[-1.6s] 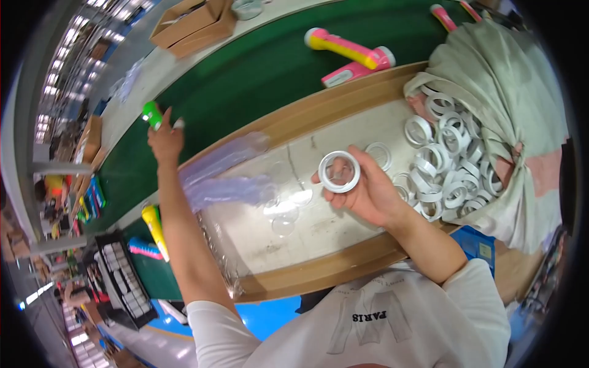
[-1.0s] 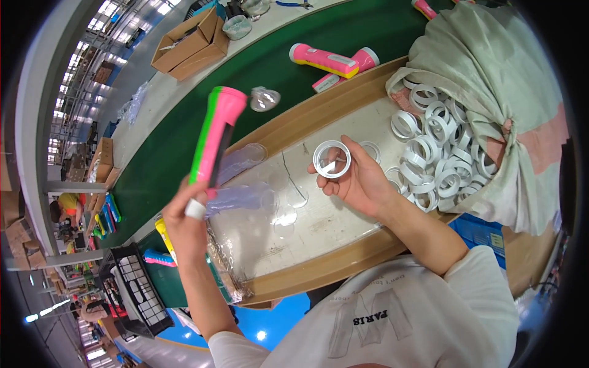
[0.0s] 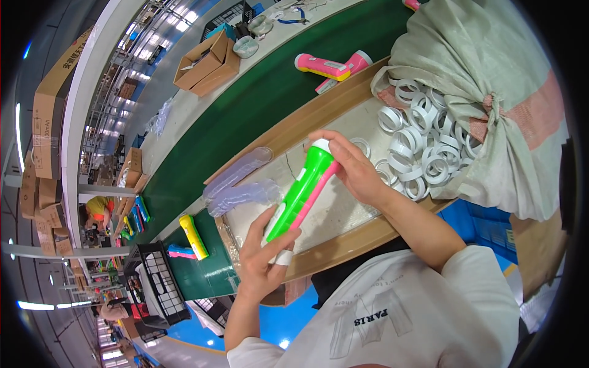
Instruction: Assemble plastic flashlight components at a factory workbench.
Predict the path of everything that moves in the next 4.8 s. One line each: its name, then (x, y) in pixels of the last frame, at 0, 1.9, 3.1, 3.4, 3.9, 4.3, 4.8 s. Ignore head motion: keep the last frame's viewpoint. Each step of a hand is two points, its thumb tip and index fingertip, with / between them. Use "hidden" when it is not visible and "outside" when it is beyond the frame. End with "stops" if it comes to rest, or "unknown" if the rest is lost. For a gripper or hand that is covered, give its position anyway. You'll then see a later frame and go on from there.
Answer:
green and pink flashlight: (302, 195) (349, 220) (352, 215) (344, 222) (359, 234) (353, 215) (338, 213)
white plastic ring: (321, 146) (356, 183) (360, 179) (347, 176) (358, 189) (362, 183) (340, 170)
left hand: (290, 247)/(295, 228) (361, 245)/(337, 220) (362, 239)/(341, 212) (340, 244)/(345, 217) (369, 261)/(362, 232) (360, 237)/(341, 212) (313, 216)/(335, 206)
right hand: (332, 143)/(310, 140) (343, 203)/(353, 194) (353, 187)/(354, 176) (362, 168)/(338, 171) (355, 191)/(350, 182) (350, 196)/(359, 185) (346, 163)/(332, 162)

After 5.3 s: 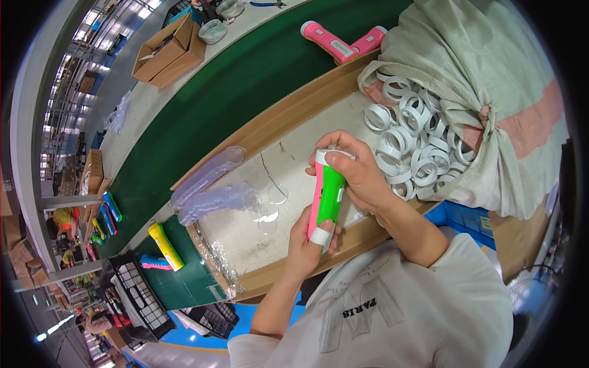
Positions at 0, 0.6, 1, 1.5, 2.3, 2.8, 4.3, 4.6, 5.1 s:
green and pink flashlight: (328, 198) (334, 202) (263, 90) (310, 42) stops
yellow and green flashlight: (166, 247) (166, 247) (166, 247) (166, 247) (160, 231) (261, 235) (297, 216) (308, 250) (328, 207)
white plastic ring: (334, 157) (335, 165) (241, 65) (280, 43) stops
white plastic ring: (340, 149) (340, 149) (340, 149) (313, 169) (274, 206) (314, 200) (339, 193) (361, 236) (381, 177)
left hand: (327, 219)/(331, 207) (351, 240)/(344, 220) (274, 149)/(259, 127) (257, 178)/(258, 166) (173, 241)/(158, 232) (266, 276)/(243, 238) (269, 260)/(294, 230) (299, 281)/(293, 241) (304, 248)/(316, 218)
right hand: (326, 157)/(317, 149) (333, 171)/(321, 161) (327, 158)/(340, 141) (316, 182)/(308, 156) (283, 222)/(268, 189) (317, 219)/(303, 178) (336, 216)/(326, 178) (341, 264)/(335, 199) (368, 203)/(359, 141)

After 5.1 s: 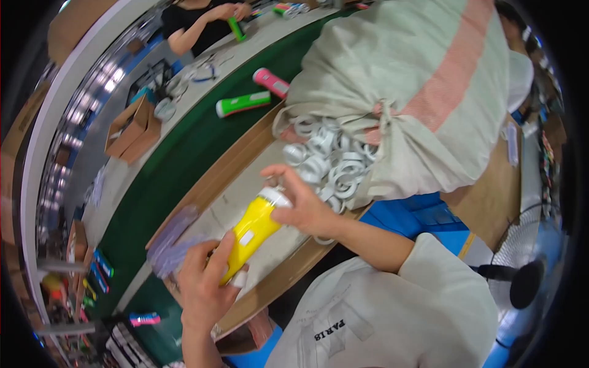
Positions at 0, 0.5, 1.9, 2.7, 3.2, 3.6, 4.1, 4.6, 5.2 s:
yellow and green flashlight: (250, 233) (247, 235) (268, 258) (253, 229) (280, 256) (305, 292) (299, 255) (309, 273) (288, 246)
white plastic ring: (276, 197) (274, 196) hidden (263, 202) (277, 217) (300, 245) (297, 223) (302, 227) (283, 214)
left hand: (243, 271)/(235, 239) (240, 273)/(244, 243) (267, 276)/(263, 246) (261, 251)/(243, 225) (308, 276)/(295, 255) (309, 326)/(333, 281) (321, 276)/(305, 255) (317, 305)/(335, 277) (309, 265)/(296, 249)
right hand: (270, 219)/(263, 178) (280, 199)/(265, 203) (267, 217)/(259, 231) (243, 186)/(240, 206) (265, 221)/(259, 213) (311, 246)/(291, 241) (294, 233)/(289, 219) (306, 217)/(290, 222) (279, 215)/(276, 211)

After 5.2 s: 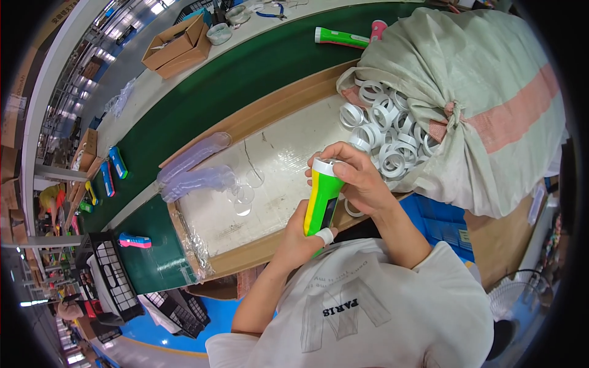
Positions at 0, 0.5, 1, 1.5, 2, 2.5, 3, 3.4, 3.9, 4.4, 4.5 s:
yellow and green flashlight: (322, 202) (336, 243) (314, 212) (299, 210) (273, 66) (321, 41) stops
blue and pink flashlight: (134, 241) (134, 241) (134, 241) (134, 241) (134, 241) (134, 241) (134, 241) (128, 240) (216, 204) (264, 186) (279, 173)
white plastic ring: (329, 167) (344, 195) (322, 171) (311, 164) (303, 92) (294, 38) stops
white plastic ring: hidden hidden hidden hidden hidden (298, 153) (269, 175) (260, 183) (286, 169) (307, 159) (328, 152)
left hand: (334, 229)/(325, 208) (331, 283)/(359, 252) (312, 226)/(318, 209) (276, 205)/(304, 206) (258, 151)/(251, 127) (248, 181)/(251, 177) (222, 180)/(223, 169) (145, 239)/(138, 236) (214, 246)/(211, 239) (251, 222)/(253, 206) (259, 215)/(259, 191)
right hand: (333, 166)/(327, 161) (363, 192)/(344, 187) (339, 164)/(317, 162) (320, 145)/(309, 143) (345, 112)/(347, 104) (304, 127)/(282, 138) (275, 148)/(253, 167) (269, 152)/(266, 181) (297, 141)/(281, 166) (318, 136)/(295, 143) (327, 136)/(313, 137)

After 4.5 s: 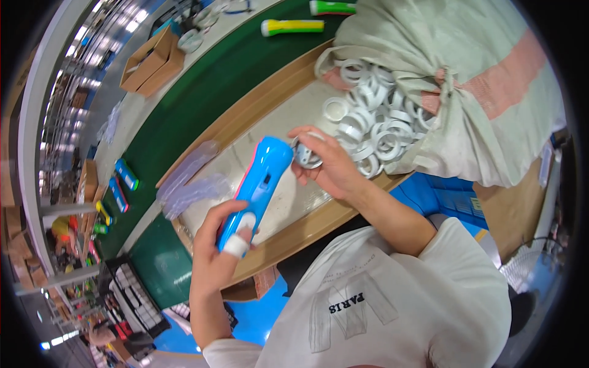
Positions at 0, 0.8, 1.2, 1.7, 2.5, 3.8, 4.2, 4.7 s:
blue and pink flashlight: (258, 189) (274, 230) (279, 206) (290, 188) (285, 211) (296, 206) (330, 227) (305, 203)
white plastic ring: (309, 151) (296, 187) (307, 158) (310, 149) (289, 173) (293, 170) (324, 176) (298, 162)
left hand: (248, 232)/(244, 207) (266, 252)/(251, 226) (273, 240)/(259, 211) (282, 220)/(268, 199) (302, 228)/(261, 204) (311, 231)/(279, 209) (323, 278)/(328, 234) (311, 234)/(295, 204)
right hand: (304, 135)/(291, 138) (287, 190)/(279, 191) (289, 150)/(271, 163) (303, 130)/(275, 137) (276, 191)/(256, 178) (259, 196)/(258, 179) (297, 200)/(284, 194) (290, 161)/(275, 162)

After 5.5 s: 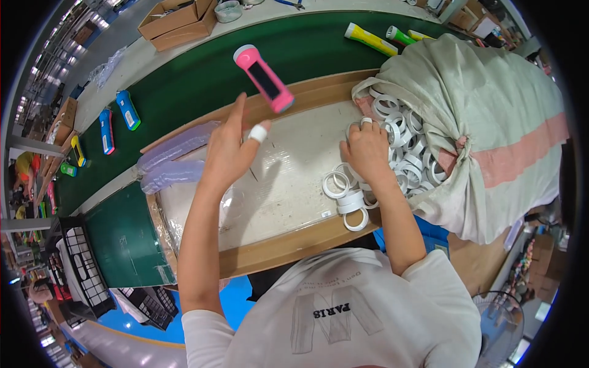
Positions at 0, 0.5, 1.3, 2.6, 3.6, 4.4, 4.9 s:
blue and pink flashlight: (263, 78) (336, 28) stops
blue and green flashlight: (128, 109) (128, 109) (128, 109) (258, 142) (310, 242) (342, 198) (322, 204)
white plastic ring: (245, 53) (316, 16) stops
white plastic ring: hidden (297, 158) (277, 164) (326, 152) (368, 237) (379, 185) (358, 181)
left hand: (255, 126)/(243, 108) (239, 211)/(236, 195) (155, 122)/(149, 113) (212, 160)/(210, 150) (285, 264)/(298, 224) (308, 219)/(329, 204) (298, 238)/(308, 206)
right hand: (345, 141)/(356, 136) (299, 174)/(300, 159) (278, 183)/(274, 144) (312, 171)/(343, 128) (347, 258)/(357, 206) (380, 159)/(348, 164) (346, 173)/(328, 177)

